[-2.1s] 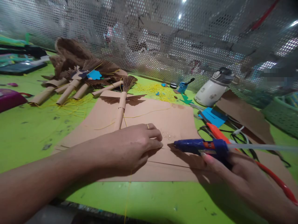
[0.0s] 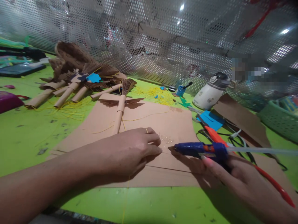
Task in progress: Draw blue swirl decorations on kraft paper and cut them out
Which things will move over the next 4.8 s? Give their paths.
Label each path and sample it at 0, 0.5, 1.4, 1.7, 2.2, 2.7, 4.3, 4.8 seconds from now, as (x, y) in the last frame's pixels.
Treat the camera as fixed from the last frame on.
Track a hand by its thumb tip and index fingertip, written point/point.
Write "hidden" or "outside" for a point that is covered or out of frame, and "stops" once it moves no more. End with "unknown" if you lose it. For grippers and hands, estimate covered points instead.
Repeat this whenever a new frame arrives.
blue hot glue gun: (205, 151) (206, 150) (206, 150) (206, 149) (206, 150) (206, 149) (212, 152) (208, 150)
right hand: (202, 159)/(208, 175) (203, 159)/(208, 174) (202, 161)/(204, 173) (204, 160)/(208, 175) (203, 163)/(204, 173) (202, 158)/(207, 174) (210, 160)/(232, 187) (205, 157)/(214, 176)

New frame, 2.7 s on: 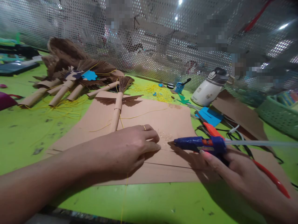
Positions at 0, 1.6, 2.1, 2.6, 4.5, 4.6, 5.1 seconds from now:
blue hot glue gun: (204, 145) (210, 148) (206, 146) (206, 145) (208, 146) stops
right hand: (200, 154)/(206, 169) (208, 156)/(230, 181) (203, 153)/(212, 171) (203, 154)/(213, 173) (203, 155)/(211, 174) (205, 154)/(212, 174) (207, 153)/(217, 176)

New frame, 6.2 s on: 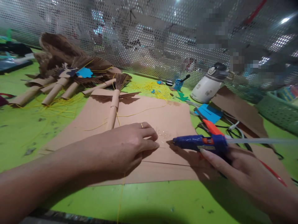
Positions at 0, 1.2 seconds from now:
right hand: (201, 151)/(204, 164) (204, 153)/(215, 173)

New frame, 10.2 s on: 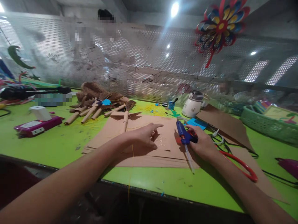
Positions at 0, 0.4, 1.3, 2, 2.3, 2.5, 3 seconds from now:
small kraft paper piece: (162, 143) (163, 144) (163, 141) (159, 126) (159, 126) (158, 126) (156, 125)

